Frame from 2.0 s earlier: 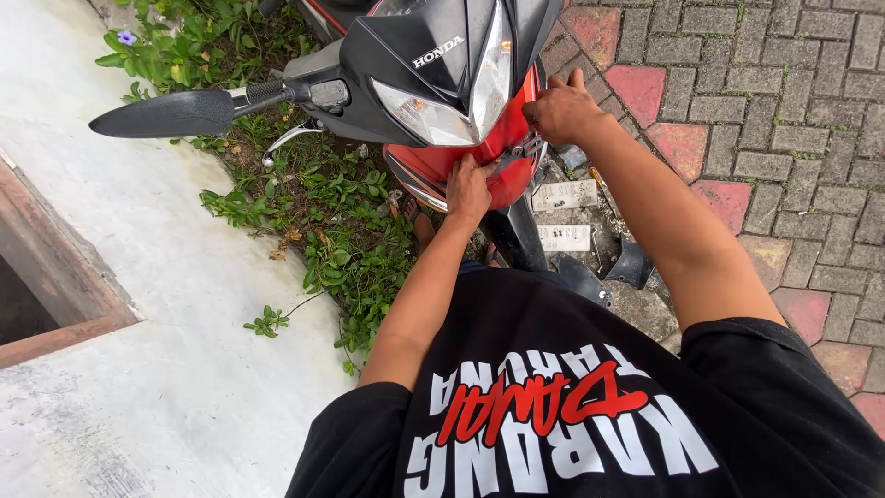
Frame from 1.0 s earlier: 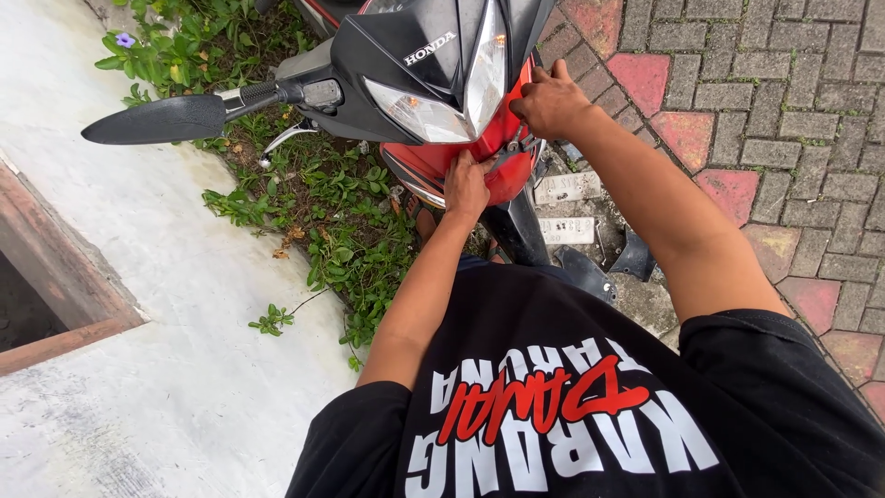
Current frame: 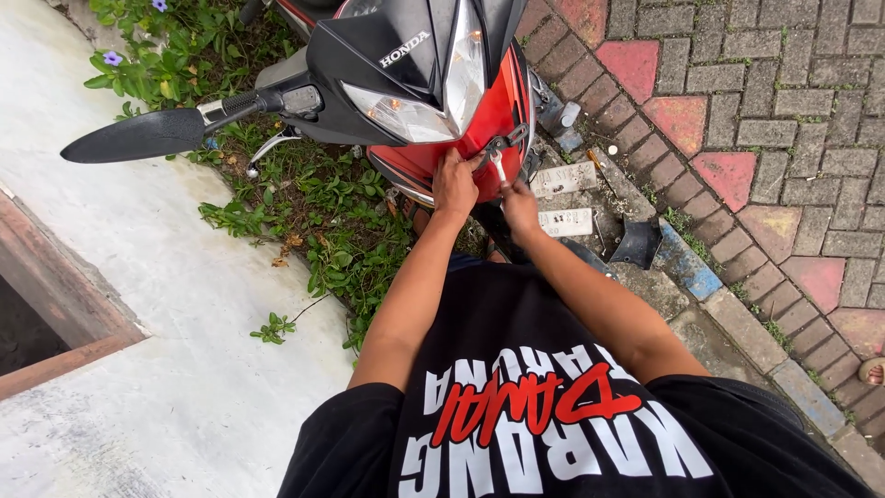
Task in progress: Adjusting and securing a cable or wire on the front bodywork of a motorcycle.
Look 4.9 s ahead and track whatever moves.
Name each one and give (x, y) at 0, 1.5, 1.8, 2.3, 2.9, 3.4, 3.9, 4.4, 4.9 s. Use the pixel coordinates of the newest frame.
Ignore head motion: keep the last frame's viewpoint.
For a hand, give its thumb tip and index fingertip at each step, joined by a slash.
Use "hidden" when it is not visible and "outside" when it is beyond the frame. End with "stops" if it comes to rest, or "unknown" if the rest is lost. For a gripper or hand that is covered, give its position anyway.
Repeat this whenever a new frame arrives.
small silver socket wrench: (501, 170) (518, 150) (495, 164) (518, 157) (521, 133) (522, 148) (496, 165) (525, 143) (526, 138)
right hand: (503, 181)/(497, 190) (526, 158)/(526, 159) (493, 178)/(485, 184) (526, 166)/(533, 166) (535, 127)/(548, 140) (531, 157)/(532, 159) (498, 181)/(491, 187) (540, 149)/(544, 150) (537, 143)/(541, 147)

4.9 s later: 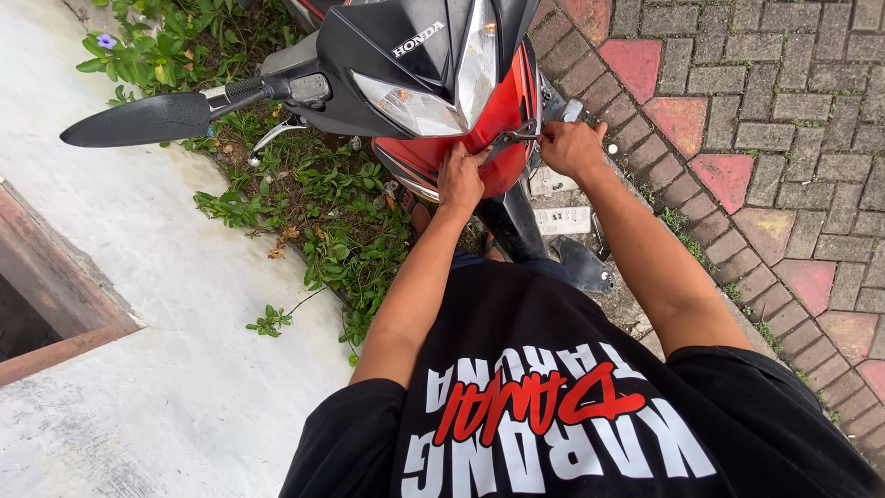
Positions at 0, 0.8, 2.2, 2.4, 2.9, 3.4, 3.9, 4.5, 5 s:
small silver socket wrench: (530, 137) (496, 164) (508, 122) (508, 121) (524, 145) (516, 156) (513, 163) (518, 121) (506, 123)
right hand: (541, 142)/(544, 147) (496, 180)/(488, 188) (516, 120)/(522, 112) (516, 120)/(518, 111) (532, 153)/(534, 154) (522, 167)/(516, 174) (515, 170)/(508, 181) (519, 116)/(535, 112) (510, 123)/(521, 110)

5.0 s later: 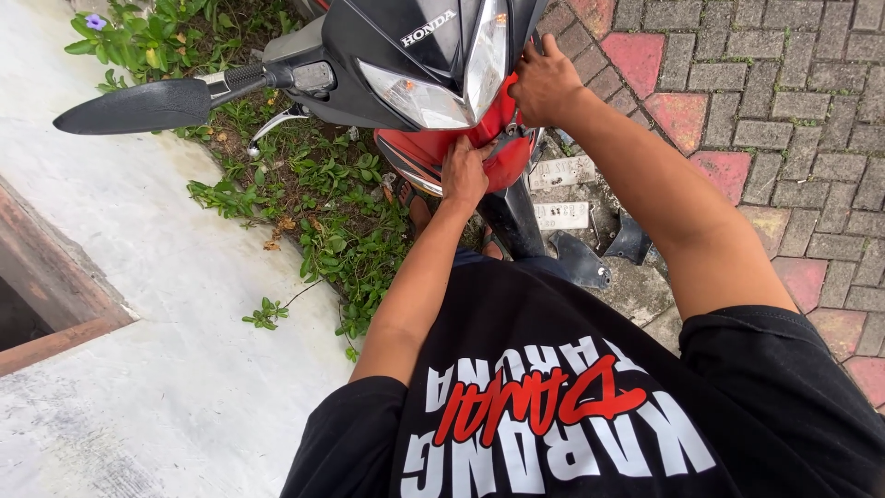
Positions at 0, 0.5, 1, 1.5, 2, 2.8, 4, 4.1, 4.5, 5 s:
small silver socket wrench: (516, 115) (518, 115) (516, 115) (520, 105) (530, 141) (525, 143) (501, 160) (505, 158) (523, 162) (528, 117)
right hand: (520, 115)/(531, 102) (524, 112)/(532, 102) (521, 111)/(535, 106) (528, 103)/(543, 96) (536, 147)/(533, 152) (531, 150)/(524, 157) (499, 167)/(491, 180) (504, 169)/(497, 182) (536, 167)/(542, 172) (528, 113)/(550, 109)

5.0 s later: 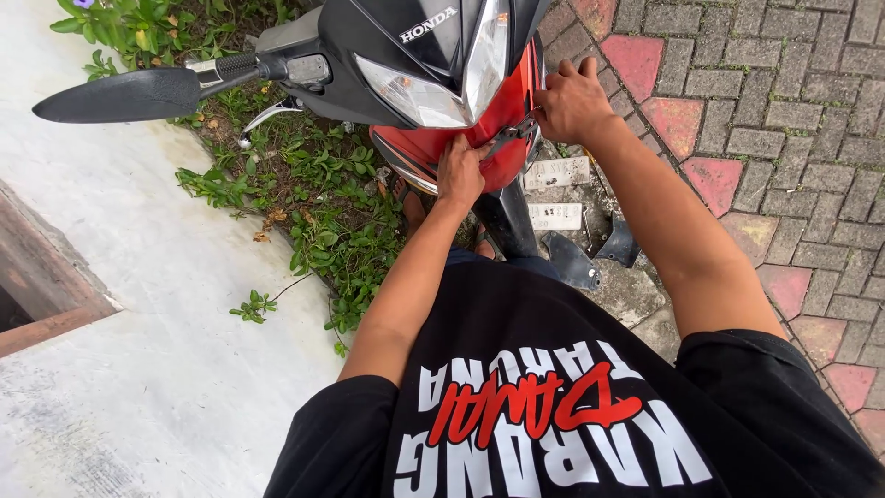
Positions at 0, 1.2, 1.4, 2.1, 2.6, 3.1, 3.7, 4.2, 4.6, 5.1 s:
small silver socket wrench: (530, 118) (529, 116) (532, 117) (533, 120) (524, 113) (521, 150) (525, 144) (528, 138) (525, 141) (523, 144)
right hand: (530, 113)/(551, 110) (535, 111)/(539, 106) (540, 112)/(551, 120) (541, 116)/(554, 126) (543, 105)/(550, 121) (527, 158)/(521, 164) (535, 148)/(536, 153) (539, 142)/(542, 147) (536, 143)/(538, 150) (533, 146)/(533, 155)

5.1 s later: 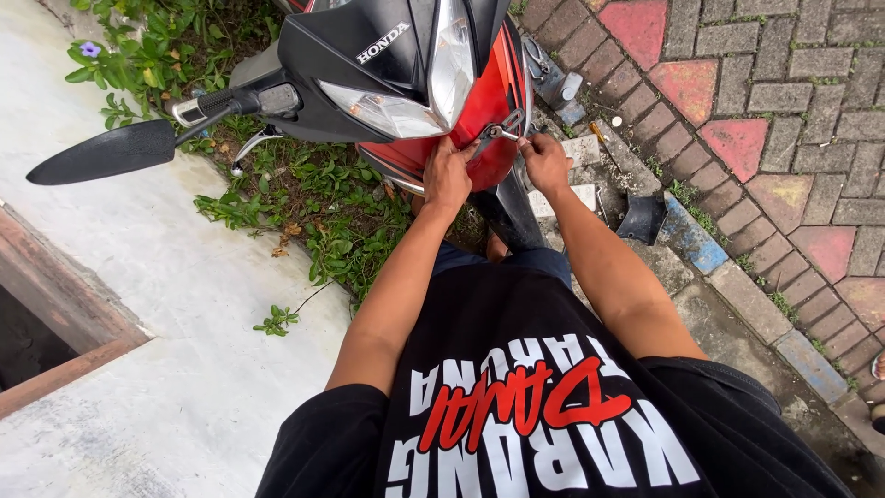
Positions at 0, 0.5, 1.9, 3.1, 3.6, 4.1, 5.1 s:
small silver socket wrench: (510, 137) (511, 136) (522, 136) (462, 144) (445, 142) (444, 152) (475, 169)
left hand: (464, 164)/(478, 143) (463, 163)/(478, 144) (461, 166)/(476, 145) (442, 159)/(435, 153) (427, 173)/(427, 163) (429, 178)/(431, 169) (427, 184)/(438, 160)
right hand: (520, 138)/(523, 147) (521, 137)/(523, 150) (531, 140)/(530, 152) (454, 162)/(465, 153) (440, 159)/(445, 156) (444, 162)/(451, 168) (480, 174)/(486, 172)

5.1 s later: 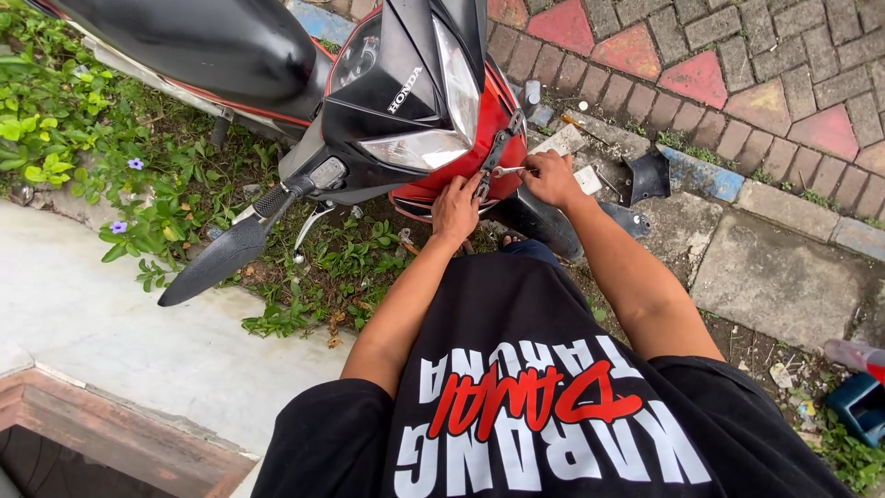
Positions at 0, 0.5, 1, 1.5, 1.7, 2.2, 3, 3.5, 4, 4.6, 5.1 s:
small silver socket wrench: (513, 170) (506, 162) (501, 166) (495, 194) (510, 188) (500, 163) (500, 181) (508, 181) (500, 162) (492, 152) (497, 187)
right hand: (521, 172)/(523, 169) (517, 161)/(522, 159) (508, 164)/(515, 163) (497, 198)/(494, 209) (516, 192)/(512, 201) (509, 159)/(515, 154) (502, 185)/(501, 190) (514, 182)/(519, 189) (512, 158)/(518, 156) (501, 153)/(505, 146) (499, 191)/(498, 198)

